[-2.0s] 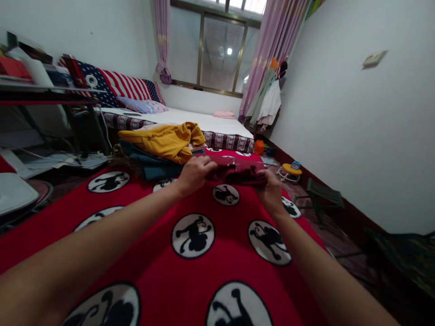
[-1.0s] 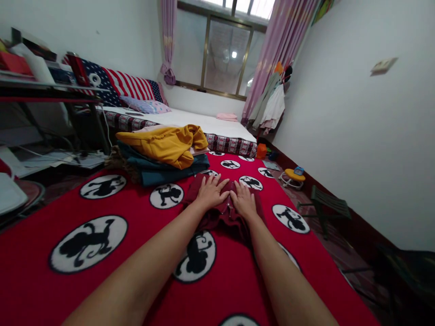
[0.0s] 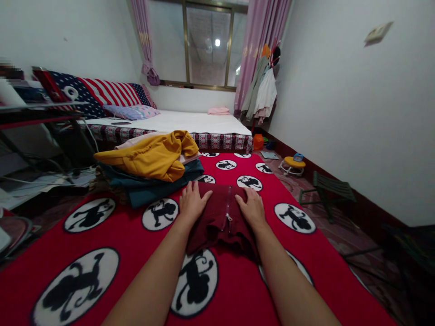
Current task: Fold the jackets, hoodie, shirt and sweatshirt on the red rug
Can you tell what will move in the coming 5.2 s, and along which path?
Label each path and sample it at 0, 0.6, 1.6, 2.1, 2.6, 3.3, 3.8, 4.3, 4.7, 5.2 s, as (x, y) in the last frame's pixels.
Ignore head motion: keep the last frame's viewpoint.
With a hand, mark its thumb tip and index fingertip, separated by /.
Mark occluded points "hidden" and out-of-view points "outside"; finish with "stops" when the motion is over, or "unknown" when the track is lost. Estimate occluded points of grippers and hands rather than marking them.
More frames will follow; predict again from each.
maroon zip-up jacket: (223, 220) (221, 216) (240, 183) (263, 184) (260, 181) (247, 232) (261, 228) (248, 232) stops
left hand: (211, 191)/(197, 182) (208, 194)/(211, 184) (200, 163)/(196, 150) (215, 181)/(228, 204) (229, 183)/(225, 178) (210, 244)/(208, 242) (231, 242)/(239, 242) (225, 203)/(221, 205) (241, 210)/(244, 208) (227, 255)/(230, 238)
right hand: (237, 196)/(244, 187) (232, 196)/(238, 176) (258, 174)/(259, 169) (276, 177)/(274, 177) (269, 176)/(266, 173) (264, 278)/(260, 293) (224, 214)/(228, 213) (249, 227)/(250, 219) (250, 230)/(251, 221) (250, 224)/(250, 220)

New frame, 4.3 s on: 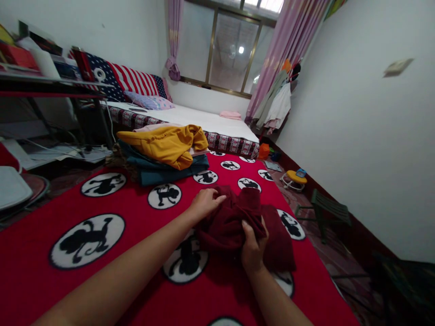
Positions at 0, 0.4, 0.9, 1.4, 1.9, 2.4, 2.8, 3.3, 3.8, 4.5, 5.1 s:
maroon zip-up jacket: (241, 226) (245, 225) (245, 225) (230, 223) (243, 229) (238, 232) (239, 226) (240, 230) (255, 160) (250, 168) (250, 168)
left hand: (225, 197)/(220, 199) (239, 206)/(241, 204) (221, 238)/(225, 226) (201, 213)/(198, 204) (229, 203)/(230, 194) (247, 230)/(248, 212) (219, 213)/(215, 197) (213, 223)/(218, 202) (237, 164)/(229, 150) (235, 193)/(233, 183) (241, 179)/(240, 169)
right hand: (244, 219)/(246, 214) (245, 221)/(247, 215) (245, 217)/(246, 214) (255, 211)/(254, 207) (273, 218)/(274, 220) (253, 216)/(254, 202) (272, 228)/(279, 220) (268, 238)/(270, 219) (273, 165)/(285, 160) (253, 194)/(258, 188) (250, 181)/(256, 172)

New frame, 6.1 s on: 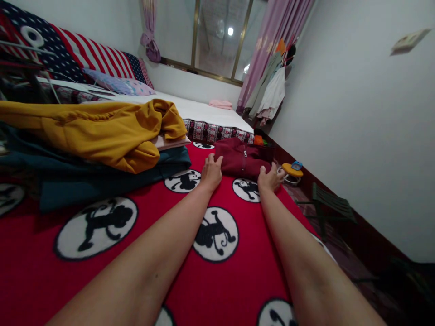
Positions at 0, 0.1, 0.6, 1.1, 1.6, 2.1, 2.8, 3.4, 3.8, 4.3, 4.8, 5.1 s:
maroon zip-up jacket: (241, 158) (243, 161) (247, 179) stops
mustard yellow sweatshirt: (112, 133) (112, 133) (112, 133) (125, 130) (148, 160) (208, 252) (190, 258) (196, 250) (182, 254) (198, 274) (233, 263) (231, 266)
left hand: (219, 166)/(223, 156) (224, 167)/(228, 157) (235, 193)/(229, 179) (124, 125)/(121, 120) (202, 306)/(227, 267) (179, 286)/(177, 226) (160, 272)/(174, 240) (131, 218)/(130, 203) (106, 209)/(116, 184) outside (171, 256)/(171, 215) outside/(216, 269)
right hand: (263, 166)/(273, 161) (258, 166)/(267, 157) (236, 191)/(245, 182) (236, 197)/(244, 187) (253, 192)/(251, 188) (272, 234)/(260, 211) (219, 287)/(228, 228) (304, 227)/(307, 218) (213, 257)/(214, 233) (223, 271)/(228, 239) (346, 233)/(316, 212) (250, 242)/(273, 208)

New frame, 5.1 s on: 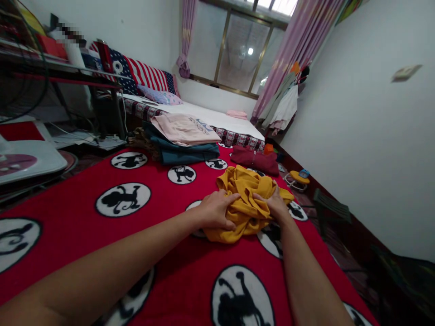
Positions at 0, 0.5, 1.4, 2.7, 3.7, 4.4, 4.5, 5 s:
mustard yellow sweatshirt: (245, 203) (238, 182) (212, 199) (215, 199) (222, 196) stops
left hand: (235, 227)/(240, 193) (200, 164)/(208, 157) (228, 216)/(225, 216) (207, 180)/(205, 172) (211, 190)/(212, 178) stops
right hand: (256, 194)/(271, 182) (277, 180)/(273, 180) (260, 194)/(256, 194) (243, 191)/(249, 185) (226, 199)/(228, 197) (222, 196)/(225, 196) stops

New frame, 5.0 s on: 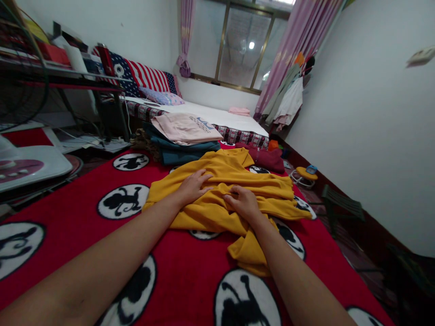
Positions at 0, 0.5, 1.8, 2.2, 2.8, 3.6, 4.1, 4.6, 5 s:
mustard yellow sweatshirt: (223, 197) (224, 200) (221, 221) (237, 191) (233, 183) (236, 171) (233, 175) (232, 178) (233, 169)
left hand: (213, 188)/(213, 177) (221, 184)/(220, 189) unknown
right hand: (225, 196)/(227, 196) (235, 200)/(242, 204) (272, 194)/(274, 195) (279, 173)/(297, 161) (245, 208)/(252, 212) (331, 149)/(321, 147) (270, 224)/(264, 213) (285, 232)/(275, 224) (333, 220)/(323, 221)

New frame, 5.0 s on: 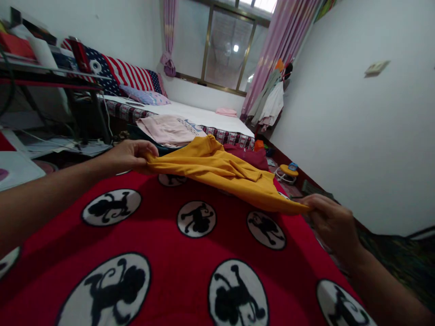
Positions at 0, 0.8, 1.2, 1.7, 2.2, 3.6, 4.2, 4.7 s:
mustard yellow sweatshirt: (221, 170) (222, 199) (211, 207) (212, 207) (204, 218) (216, 219) (213, 217) (207, 215)
left hand: (155, 162)/(158, 158) (191, 189)/(199, 183) (167, 271)/(183, 269) (163, 194)/(159, 174) (146, 216)/(160, 203) (199, 174)/(194, 165) stops
right hand: (305, 211)/(298, 212) (252, 192)/(247, 177) (244, 195)/(238, 194) (263, 260)/(236, 242) (259, 240)/(252, 246) (262, 181)/(275, 179) (253, 165)/(251, 160) unknown

